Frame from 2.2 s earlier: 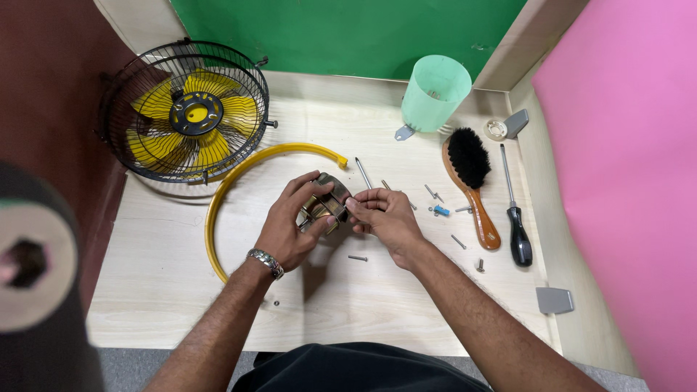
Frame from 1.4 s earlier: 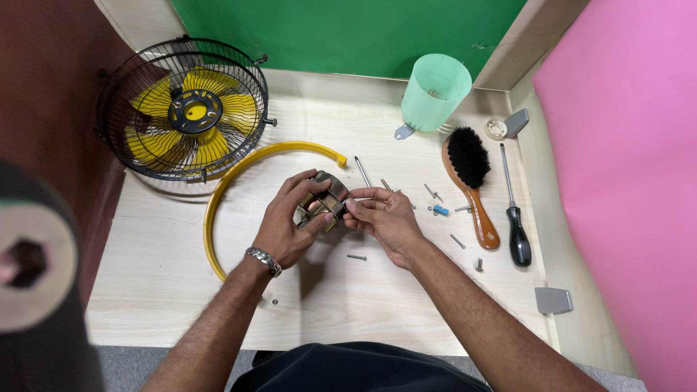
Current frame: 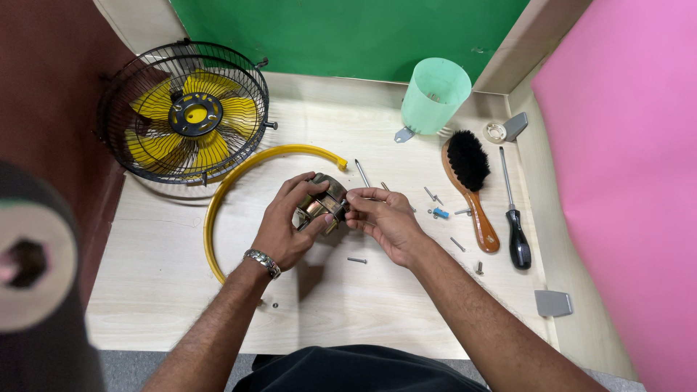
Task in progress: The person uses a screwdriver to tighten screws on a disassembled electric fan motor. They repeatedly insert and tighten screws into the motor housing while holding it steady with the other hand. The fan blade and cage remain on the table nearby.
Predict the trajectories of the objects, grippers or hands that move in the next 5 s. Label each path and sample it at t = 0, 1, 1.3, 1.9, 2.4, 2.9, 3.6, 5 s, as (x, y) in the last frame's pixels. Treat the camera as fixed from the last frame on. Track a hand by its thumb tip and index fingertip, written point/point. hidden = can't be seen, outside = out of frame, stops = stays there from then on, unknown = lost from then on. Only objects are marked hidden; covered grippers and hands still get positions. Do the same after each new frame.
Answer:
black-handled Phillips screwdriver: (364, 176) (364, 176) (364, 176) (364, 176) (364, 176) (364, 176) (364, 176) (379, 209)
long silver screw: (341, 206) (343, 207) (343, 206) (343, 207) (343, 206) (344, 204) (348, 198) (314, 177)
left hand: (331, 219)/(327, 188) (333, 222)/(330, 188) (334, 222)/(330, 189) (333, 222)/(330, 188) (334, 222)/(330, 188) (333, 221)/(329, 187) (338, 219)/(320, 185) (321, 222)/(302, 177)
right hand: (351, 197)/(347, 197) (352, 196)/(351, 200) (348, 198)/(352, 204) (350, 204)/(349, 202) (348, 201)/(352, 206) (349, 196)/(352, 206) (353, 191)/(349, 194) (390, 226)/(393, 236)

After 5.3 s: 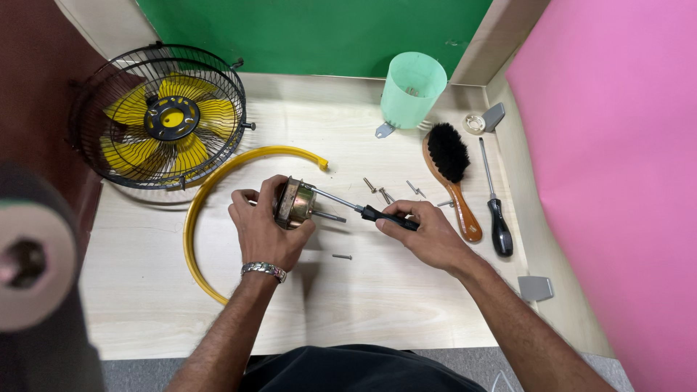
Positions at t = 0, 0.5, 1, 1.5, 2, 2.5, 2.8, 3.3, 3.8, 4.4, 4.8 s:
right hand: (379, 228)/(382, 232) (376, 228)/(378, 235) (380, 217)/(376, 228) (376, 219)/(380, 232) (374, 222)/(382, 239) (371, 223)/(379, 236) (366, 229)/(377, 228) (365, 229)/(378, 228) (360, 236)/(373, 229) (366, 236)/(377, 236) (367, 227)/(372, 244)

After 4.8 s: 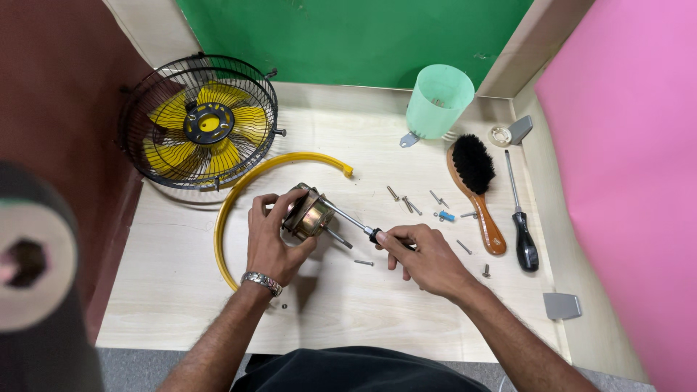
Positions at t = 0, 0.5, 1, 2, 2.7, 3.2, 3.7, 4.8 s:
right hand: (378, 238)/(383, 255) (364, 249)/(378, 235) (373, 250)/(387, 236) (371, 244)/(387, 234) (376, 238)/(384, 249) (378, 228)/(385, 250) (372, 239)/(382, 235) (373, 234)/(384, 244)

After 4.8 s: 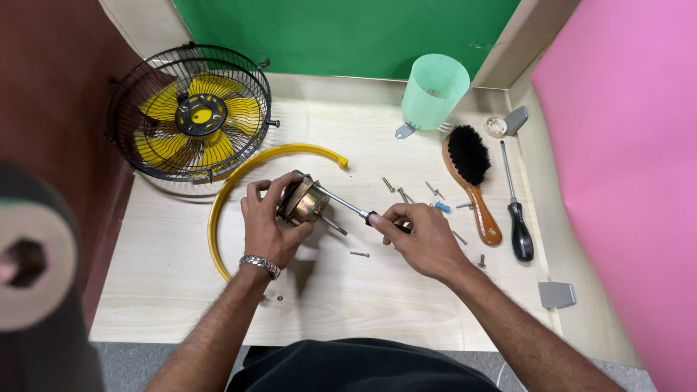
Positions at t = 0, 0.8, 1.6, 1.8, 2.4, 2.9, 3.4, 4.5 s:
black-handled Phillips screwdriver: (372, 219) (366, 225) (366, 226) (363, 230) (366, 238) (364, 228) stops
left hand: (307, 230)/(298, 180) (307, 230)/(298, 181) (306, 231)/(298, 182) (306, 233)/(299, 183) (303, 235)/(301, 184) (308, 182)/(289, 177) (300, 173)/(309, 185) (304, 172)/(300, 175)
right hand: (370, 222)/(381, 233) (357, 234)/(367, 242) (355, 236)/(365, 238) (359, 231)/(365, 245) (371, 224)/(358, 255) (352, 231)/(357, 253) (354, 238)/(364, 252) (359, 239)/(368, 246)

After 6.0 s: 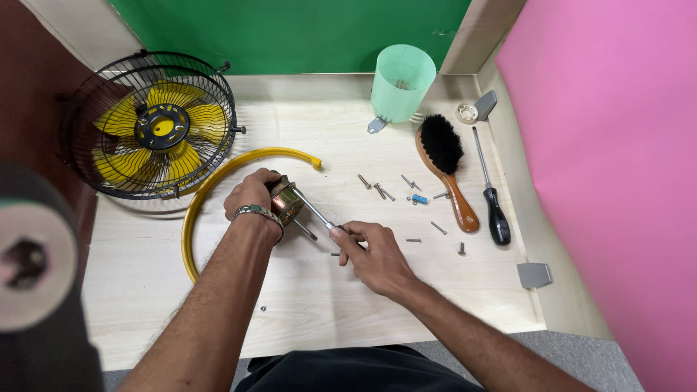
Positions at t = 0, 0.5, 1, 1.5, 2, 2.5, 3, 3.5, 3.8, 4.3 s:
metal fan motor: (283, 201) (282, 201) (282, 202) (278, 200) (274, 203) (270, 199) (268, 194) (270, 196) (271, 200) (278, 203)
black-handled Phillips screwdriver: (337, 231) (335, 232) (334, 234) (331, 236) (334, 234) (363, 208) (356, 209) stops
long silver screw: (387, 193) (387, 193) (387, 193) (387, 193) (387, 193) (387, 193) (387, 193) (396, 188) (352, 182) (295, 202)
left hand: (274, 174)/(268, 177) (275, 173)/(269, 176) (274, 173)/(272, 176) (271, 174)/(267, 176) (269, 177)/(265, 180) (292, 199)/(256, 182) (294, 220)/(247, 190) (286, 214)/(245, 195) (288, 216)/(248, 189) (294, 228)/(267, 180)
right hand: (331, 230)/(334, 247) (325, 232)/(331, 249) (332, 233)/(332, 256) (334, 221)/(326, 249) (337, 221)/(331, 250) (360, 226)/(370, 224) (382, 197)/(391, 194) (399, 200)/(405, 200) (359, 195)/(362, 192) (305, 211)/(310, 210)

